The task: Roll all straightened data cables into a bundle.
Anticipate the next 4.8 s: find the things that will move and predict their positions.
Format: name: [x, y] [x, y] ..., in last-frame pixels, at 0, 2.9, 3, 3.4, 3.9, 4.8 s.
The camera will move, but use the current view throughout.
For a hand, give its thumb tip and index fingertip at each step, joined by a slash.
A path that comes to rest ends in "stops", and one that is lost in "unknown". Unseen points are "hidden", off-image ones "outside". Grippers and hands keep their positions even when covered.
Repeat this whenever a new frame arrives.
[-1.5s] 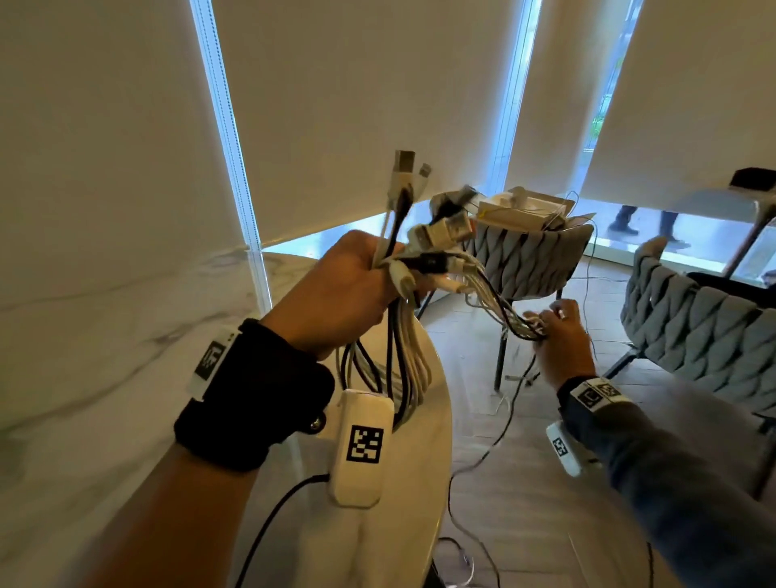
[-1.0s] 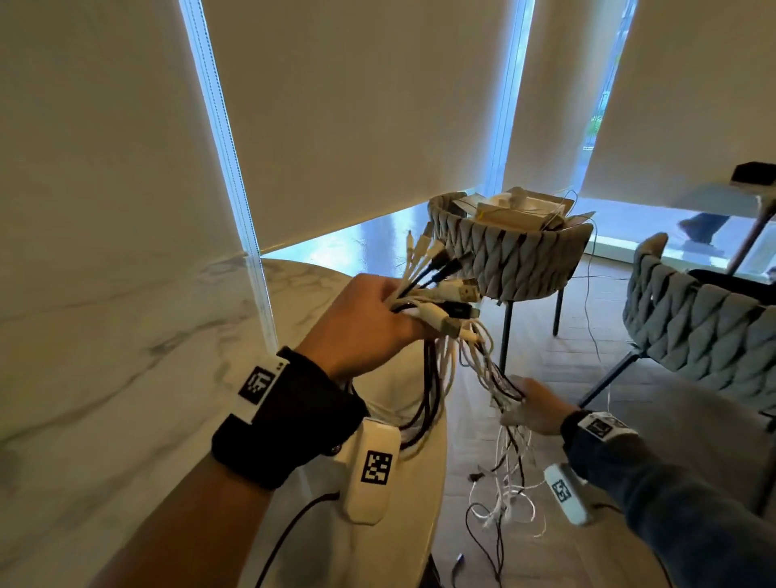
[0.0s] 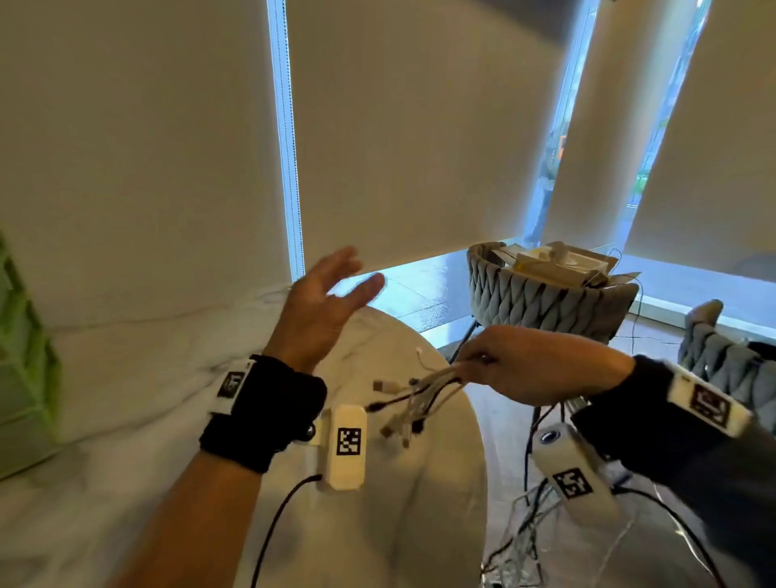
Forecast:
bundle of black and white data cables: [467, 376] [278, 337] [194, 310] [189, 315] [282, 327] [208, 323]
left hand: [390, 277]/[364, 249] [179, 255]/[216, 252] [172, 260]/[184, 273] [192, 263]/[229, 260] [187, 264]/[204, 271] [172, 294]/[182, 260]
right hand: [447, 363]/[466, 388] [168, 219]/[152, 255] [218, 202]/[175, 239] [197, 226]/[173, 255] [126, 216]/[129, 245] [272, 413]/[278, 394]

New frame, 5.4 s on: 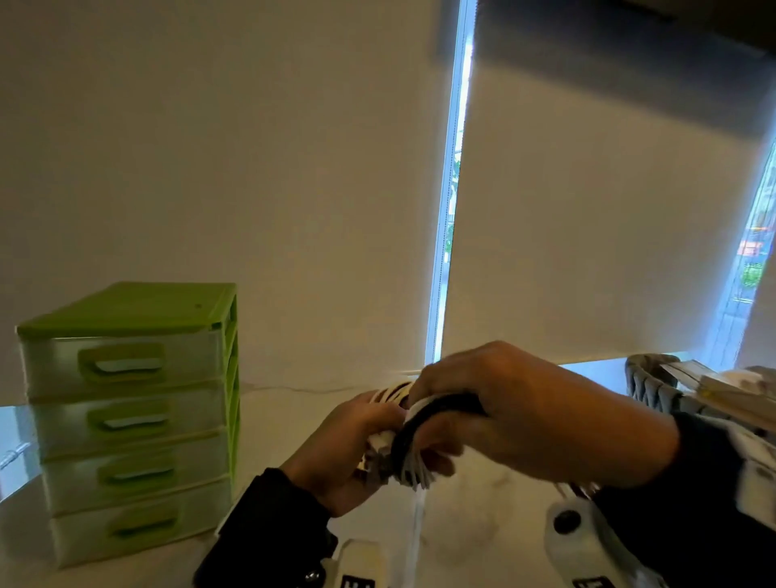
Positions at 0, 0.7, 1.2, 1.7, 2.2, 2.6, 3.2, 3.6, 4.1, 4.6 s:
bundle of black and white data cables: [406, 436] [432, 460] [438, 441] [396, 400] [338, 390] [333, 385] [393, 425] [383, 463] [389, 459] [404, 460]
left hand: [428, 427]/[444, 428] [452, 428]/[485, 449] [440, 429]/[449, 430] [395, 375]/[435, 340] [332, 365]/[370, 325] [327, 351]/[354, 326] [436, 401]/[450, 392] [430, 428]/[426, 460] [403, 384]/[465, 416] [372, 373]/[464, 433]
right hand: [409, 425]/[400, 418] [413, 411]/[406, 409] [408, 321]/[445, 412] [436, 357]/[421, 408] [420, 509]/[435, 513] [418, 513]/[444, 532] [386, 478]/[388, 456] [370, 494]/[386, 436] [381, 471]/[397, 415] [374, 423]/[387, 386]

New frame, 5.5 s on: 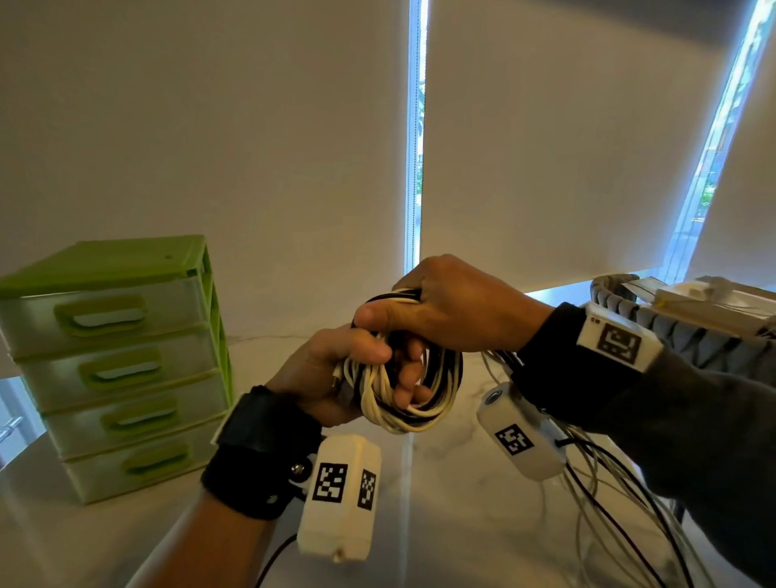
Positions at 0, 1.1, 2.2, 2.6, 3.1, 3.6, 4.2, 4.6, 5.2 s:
bundle of black and white data cables: [403, 364] [398, 337] [349, 334] [399, 374] [423, 397] [433, 385] [437, 381] [423, 377] [409, 340]
left hand: [397, 349]/[429, 350] [392, 317]/[432, 297] [368, 316]/[370, 287] [422, 352]/[418, 369] [396, 309]/[481, 390] [431, 366]/[479, 365] [434, 363]/[454, 351] [423, 357]/[471, 346] [389, 311]/[433, 277]
right hand: [359, 312]/[404, 332] [428, 267]/[422, 309] [401, 457]/[410, 449] [404, 396]/[386, 379] [399, 378]/[402, 316] [393, 318]/[405, 333] [417, 258]/[438, 328] [407, 247]/[434, 319] [433, 278]/[391, 319]

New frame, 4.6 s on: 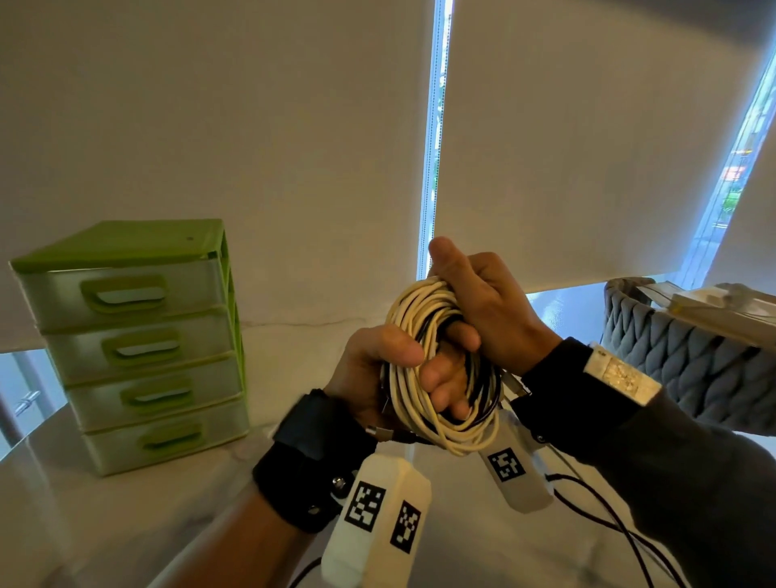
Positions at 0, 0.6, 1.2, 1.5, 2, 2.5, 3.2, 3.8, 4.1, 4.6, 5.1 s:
bundle of black and white data cables: [443, 366] [428, 330] [353, 311] [394, 321] [426, 352] [415, 325] [388, 303] [389, 306] [370, 301] [327, 284] [377, 337]
left hand: [445, 345]/[493, 337] [412, 298]/[455, 267] [354, 283]/[367, 266] [411, 317]/[421, 328] [395, 276]/[493, 318] [394, 279]/[469, 286] [368, 254]/[452, 255] [357, 270]/[408, 260] [363, 273]/[395, 255] [352, 270]/[352, 249] [382, 291]/[435, 315]
right hand: [432, 235]/[455, 310] [454, 268]/[409, 309] [405, 393]/[420, 419] [385, 345]/[409, 326] [385, 271]/[382, 280] [404, 214]/[443, 285] [441, 219]/[411, 288] [420, 292]/[401, 319] [418, 321]/[388, 347] [375, 404]/[360, 401] [333, 238]/[350, 239]

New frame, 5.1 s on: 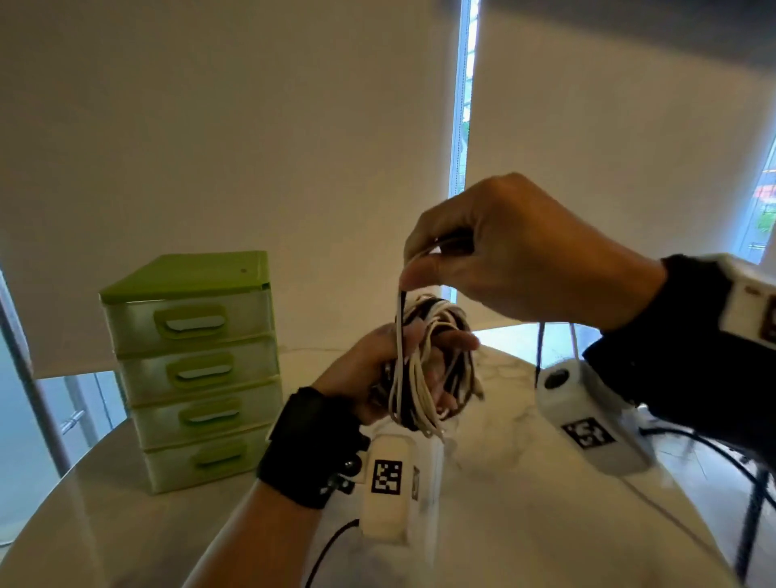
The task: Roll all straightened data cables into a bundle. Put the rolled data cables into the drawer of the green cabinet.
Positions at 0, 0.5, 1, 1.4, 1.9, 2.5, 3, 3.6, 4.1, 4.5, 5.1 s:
bundle of black and white data cables: [428, 364] [438, 366] [371, 295] [360, 300] [442, 349] [428, 341] [402, 352] [392, 370] [357, 399] [339, 398] [252, 469]
left hand: [431, 321]/[477, 343] [401, 278]/[494, 344] [346, 260]/[413, 246] [371, 278]/[377, 256] [438, 299]/[468, 340] [421, 323]/[467, 314] [402, 331]/[443, 340] [390, 367]/[395, 353] [349, 400]/[361, 380] [274, 393]/[274, 359] [174, 405]/[167, 431]
right hand: [392, 274]/[406, 275] [403, 247]/[417, 244] [439, 306]/[443, 337] [405, 399]/[404, 406] [407, 301]/[424, 298] [420, 267]/[415, 279] [435, 284]/[388, 283] [370, 346]/[379, 311] [346, 396]/[342, 355] [346, 373]/[339, 369] [271, 454]/[257, 450]

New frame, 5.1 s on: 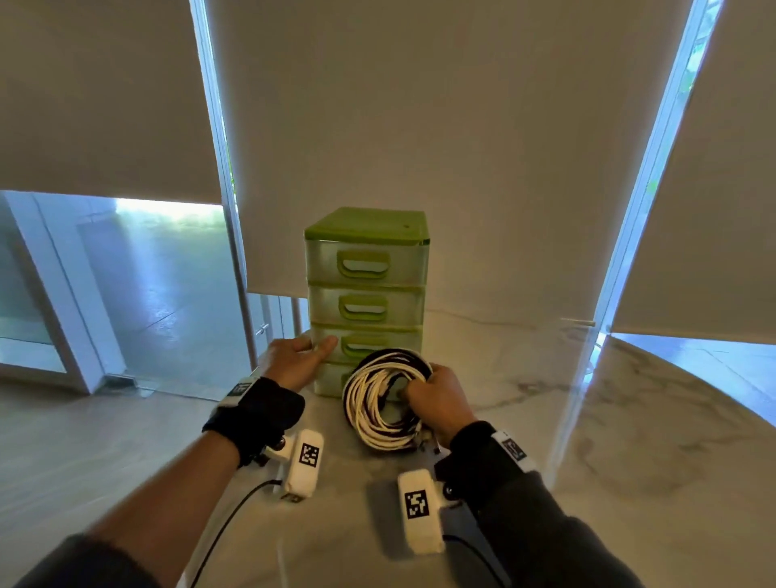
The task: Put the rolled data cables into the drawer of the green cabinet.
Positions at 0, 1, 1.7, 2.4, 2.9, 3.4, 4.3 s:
bundle of black and white data cables: [388, 400] [378, 435] [392, 499] [358, 396] [348, 394] [345, 401] [352, 408]
translucent drawer with green handle: [346, 382] [354, 394] [331, 462] stops
left hand: [338, 331]/[330, 350] [383, 301]/[382, 222] [382, 292]/[383, 223] [343, 426]/[365, 334] [323, 417]/[357, 345] [331, 424]/[360, 350] [343, 419]/[364, 390]
right hand: [405, 393]/[394, 386] [392, 406]/[379, 406] [400, 462]/[382, 464] [346, 377]/[363, 384] [344, 378]/[350, 387] [346, 385]/[347, 395] [343, 441]/[332, 374]

